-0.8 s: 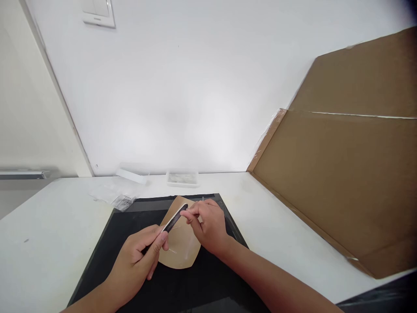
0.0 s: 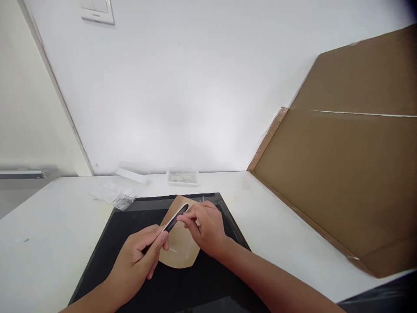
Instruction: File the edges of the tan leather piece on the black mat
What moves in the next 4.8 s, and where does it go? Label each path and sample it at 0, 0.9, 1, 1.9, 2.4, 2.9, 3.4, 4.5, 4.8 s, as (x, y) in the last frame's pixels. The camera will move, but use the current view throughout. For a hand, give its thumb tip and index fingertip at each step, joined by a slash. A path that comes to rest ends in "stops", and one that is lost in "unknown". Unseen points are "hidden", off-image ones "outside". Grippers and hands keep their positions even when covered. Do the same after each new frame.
right hand: (180, 215)/(189, 220) (189, 205)/(196, 213) (188, 206)/(195, 214) (186, 209)/(189, 209) (185, 211)/(185, 207) (189, 208)/(187, 205) (191, 206)/(191, 209) (191, 208)/(192, 210) (193, 210)/(192, 211)

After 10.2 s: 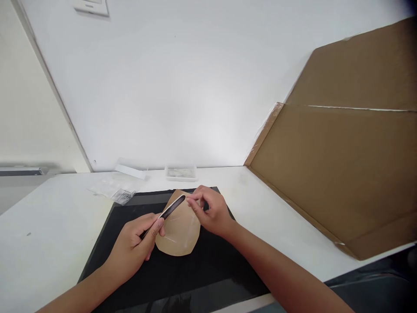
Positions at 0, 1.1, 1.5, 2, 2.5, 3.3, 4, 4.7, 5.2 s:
left hand: (162, 223)/(162, 238) (165, 225)/(163, 240) (165, 224)/(164, 239) (164, 224)/(164, 240) (164, 224)/(164, 240) (165, 222)/(164, 239) (164, 224)/(164, 240) (163, 225)/(170, 229) (163, 226)/(174, 220)
right hand: (190, 200)/(189, 200) (184, 204)/(188, 208) (182, 207)/(185, 210) (180, 209)/(184, 213) (179, 209)/(183, 215) (180, 207)/(183, 213) (178, 206)/(183, 213) (178, 209)/(182, 215) (177, 211)/(181, 216)

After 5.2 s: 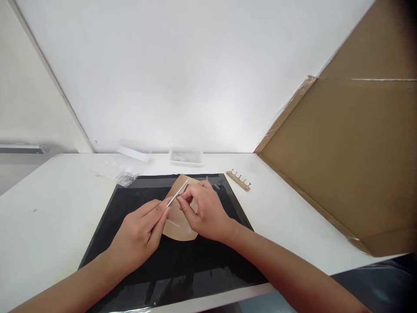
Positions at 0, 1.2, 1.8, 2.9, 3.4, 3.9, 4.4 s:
black nail file: (170, 202) (171, 202) (170, 202) (164, 198) (168, 201) (172, 200) (147, 177)
tan leather piece: (180, 213) (180, 213) (180, 213) (180, 213) (180, 213) (180, 213) (188, 204)
small clear nail tip: hidden hidden hidden (191, 186) (216, 193) stops
left hand: (166, 212)/(178, 206) (166, 214)/(179, 202) (165, 212)/(180, 207) (161, 208)/(169, 197) (162, 209)/(172, 199) (163, 205)/(172, 194) (179, 243)/(193, 242)
right hand: (181, 197)/(186, 203) (179, 199)/(184, 205) (181, 197)/(186, 203) (197, 187)/(193, 188) (227, 158)/(220, 158) (244, 181)/(249, 171) (243, 181)/(245, 172)

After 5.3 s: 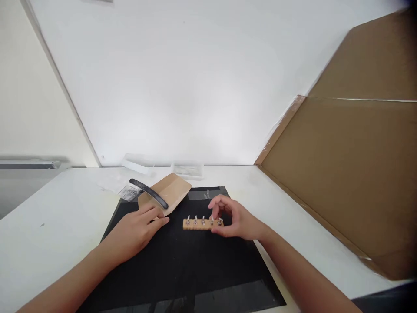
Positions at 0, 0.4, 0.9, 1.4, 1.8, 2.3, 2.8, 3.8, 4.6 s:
black nail file: (150, 191) (150, 191) (150, 191) (150, 191) (150, 191) (150, 191) (150, 191) (150, 191) (162, 200)
tan leather piece: (166, 194) (165, 196) (165, 196) (165, 196) (165, 196) (165, 196) (166, 195) (172, 203) (172, 203)
wooden strip with five metal pegs: (203, 223) (187, 241) (189, 240) (189, 242) (189, 244) stops
small clear nail tip: (217, 208) (217, 208) (217, 208) (214, 207) (217, 202) (207, 203) hidden hidden hidden
left hand: (158, 224)/(169, 222) (170, 242)/(176, 230) (177, 248)/(181, 233) (178, 251)/(183, 234) (178, 255)/(183, 237) (179, 259)/(181, 239) (171, 231)/(170, 221) (163, 228)/(165, 226) (164, 210)/(169, 202)
right hand: (213, 231)/(211, 209) (203, 246)/(199, 223) (227, 194)/(224, 192) (216, 208)/(215, 208) (218, 201)/(219, 203) (210, 207)/(207, 204) (211, 207)/(207, 206) (213, 211)/(215, 214) (217, 205)/(218, 208)

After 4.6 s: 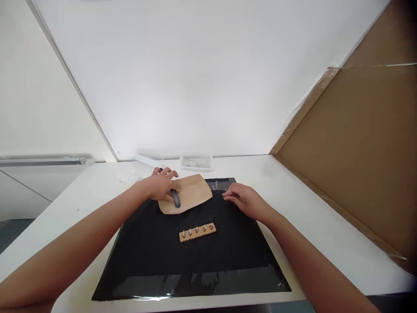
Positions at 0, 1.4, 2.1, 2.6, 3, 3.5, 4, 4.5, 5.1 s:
black nail file: (173, 190) (177, 189) (177, 191) (177, 190) (178, 191) (177, 189) (180, 190) (176, 187) (168, 203)
left hand: (174, 199)/(179, 192) (177, 191)/(177, 205) (179, 193)/(183, 201) (179, 193)/(181, 203) (179, 194)/(183, 203) (178, 195)/(183, 198) (177, 200)/(184, 197) (172, 192)/(176, 182) (181, 196)/(185, 193)
right hand: (226, 196)/(227, 199) (188, 185)/(189, 191) (187, 185)/(190, 192) (186, 185)/(189, 192) (188, 183)/(191, 191) (187, 186)/(190, 193) (187, 187)/(189, 193) (188, 186)/(192, 190) (193, 185)/(197, 189)

